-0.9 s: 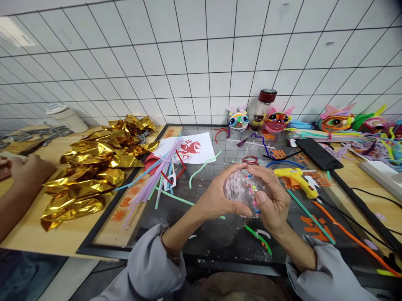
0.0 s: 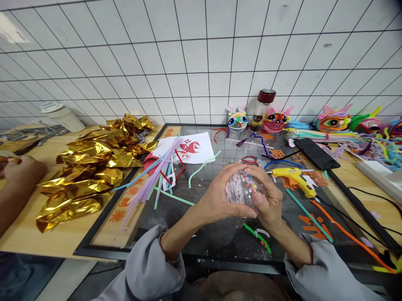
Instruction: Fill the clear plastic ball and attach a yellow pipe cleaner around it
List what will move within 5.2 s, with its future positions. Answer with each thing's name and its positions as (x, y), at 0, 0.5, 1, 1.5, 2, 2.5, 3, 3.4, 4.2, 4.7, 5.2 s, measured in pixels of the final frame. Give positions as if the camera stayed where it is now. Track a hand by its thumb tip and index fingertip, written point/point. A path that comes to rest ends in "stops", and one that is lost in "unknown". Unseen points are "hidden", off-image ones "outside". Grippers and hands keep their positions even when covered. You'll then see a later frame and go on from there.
left hand: (260, 222)/(249, 166) (261, 213)/(244, 165) (241, 187)/(242, 164) (240, 185)/(241, 164) (234, 176)/(235, 165) (238, 179)/(239, 167) (238, 182)/(240, 166) (236, 179)/(241, 166) (252, 206)/(241, 169) (256, 206)/(242, 166) (256, 210)/(244, 167)
right hand: (252, 193)/(243, 173) (250, 194)/(242, 173) (251, 189)/(242, 171) (250, 187)/(242, 170) (253, 184)/(247, 168) (248, 185)/(243, 168) (249, 187)/(243, 169) (250, 186)/(244, 170) (248, 185)/(242, 171) (249, 187)/(243, 172) (253, 191)/(247, 173)

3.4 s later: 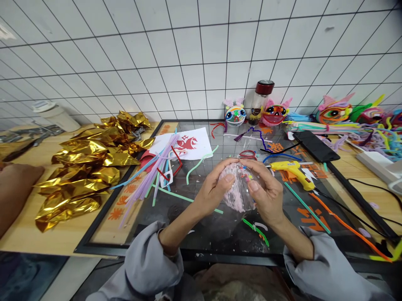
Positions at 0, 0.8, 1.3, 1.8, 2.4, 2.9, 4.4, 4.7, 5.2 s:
left hand: (233, 174)/(238, 161) (249, 202)/(238, 164) (252, 202)/(239, 161) (252, 206)/(241, 162) (252, 204)/(241, 161) (254, 207)/(244, 162) (239, 175)/(234, 164) (243, 182)/(238, 168) (241, 182)/(238, 168)
right hand: (246, 181)/(240, 165) (244, 181)/(239, 166) (245, 183)/(240, 167) (249, 186)/(244, 168) (249, 183)/(244, 167) (249, 186)/(243, 169) (242, 174)/(238, 162) (242, 171)/(238, 162) (242, 182)/(240, 161)

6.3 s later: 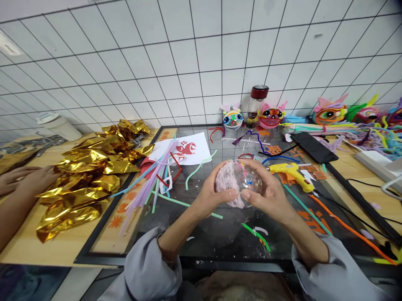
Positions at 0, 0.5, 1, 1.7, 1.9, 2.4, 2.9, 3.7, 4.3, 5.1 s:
clear plastic ball with pink filling and beads: (239, 183) (237, 184) (237, 183) (239, 186) (238, 187) (235, 188) stops
left hand: (238, 193)/(231, 163) (237, 194)/(230, 163) (235, 194)/(229, 163) (236, 200)/(233, 163) (238, 201)/(233, 163) (240, 202)/(232, 167) (238, 200)/(233, 168) (233, 198)/(232, 170) (233, 198)/(233, 170) (234, 199)/(236, 182)
right hand: (241, 191)/(239, 164) (239, 192)/(236, 165) (238, 194)/(236, 164) (238, 196)/(237, 165) (237, 198)/(234, 169) (236, 202)/(234, 172) (234, 204)/(234, 170) (234, 206)/(234, 172) (234, 207)/(233, 174) (231, 204)/(235, 169)

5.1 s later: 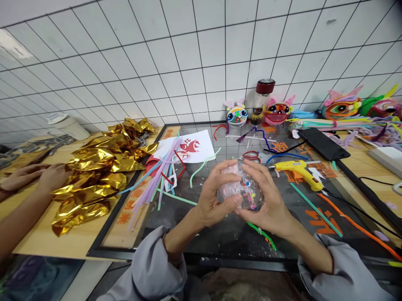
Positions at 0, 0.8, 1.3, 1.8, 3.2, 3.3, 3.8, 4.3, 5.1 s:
clear plastic ball with pink filling and beads: (240, 188) (236, 188) (219, 172) (223, 173) (239, 176) (239, 177) (242, 179) stops
left hand: (240, 198)/(241, 181) (235, 189)/(235, 186) (207, 157)/(217, 158) (211, 160)/(221, 160) (247, 197)/(231, 158) (248, 199)/(234, 161) (247, 202)/(233, 163) (248, 207)/(236, 167) (251, 215)/(234, 161)
right hand: (236, 203)/(241, 168) (225, 210)/(238, 165) (243, 199)/(256, 151) (223, 198)/(217, 165) (254, 170)/(246, 153) (251, 170)/(245, 153) (253, 178)/(251, 158) (253, 183)/(248, 161) (254, 182)/(244, 163)

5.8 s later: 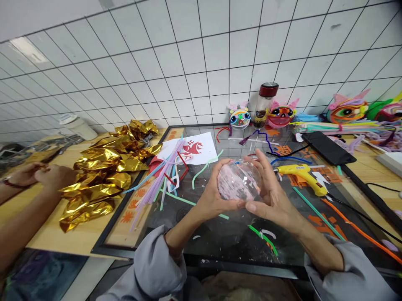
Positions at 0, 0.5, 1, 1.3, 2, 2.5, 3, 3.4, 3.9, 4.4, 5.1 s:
clear plastic ball with pink filling and beads: (239, 182) (239, 179) (235, 184) (223, 172) (221, 171) (221, 169) (225, 173) (225, 172) (225, 171) (227, 170) (231, 176)
left hand: (246, 207)/(231, 161) (235, 198)/(228, 159) (235, 206)/(231, 163) (210, 170)/(224, 156) (204, 158)/(230, 162) (203, 162)/(224, 158) (209, 165)/(222, 160) (209, 165)/(223, 160) (207, 165)/(221, 160) (218, 171)/(215, 162) (234, 204)/(221, 159)
right hand: (243, 203)/(255, 153) (235, 194)/(246, 161) (236, 208)/(256, 148) (268, 166)/(268, 174) (257, 177)/(257, 183) (239, 188)/(237, 189) (236, 187)/(235, 187) (239, 186)/(236, 189) (237, 185)/(238, 187) (243, 179)/(244, 182) (250, 181)/(251, 184)

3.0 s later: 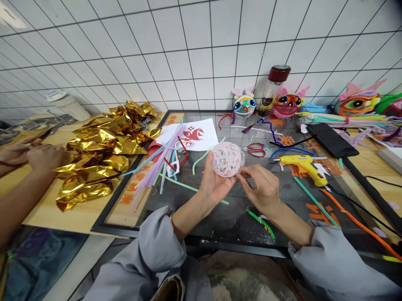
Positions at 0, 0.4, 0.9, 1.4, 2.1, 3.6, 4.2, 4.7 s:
clear plastic ball with pink filling and beads: (227, 160) (228, 159) (228, 158) (231, 156) (235, 162) (243, 172) (233, 164) (229, 161)
left hand: (211, 152)/(225, 147) (212, 151)/(226, 147) (210, 151)/(225, 146) (222, 157)/(218, 148) (236, 190)/(226, 145) (254, 208)/(235, 153) (231, 172)/(221, 147) (215, 150)/(230, 147)
right hand: (239, 173)/(238, 174) (243, 173)/(239, 176) (240, 172)/(241, 174) (247, 166)/(247, 170) (254, 168)/(255, 171) (254, 169)/(255, 170) (253, 169)/(250, 170) (254, 169)/(250, 176)

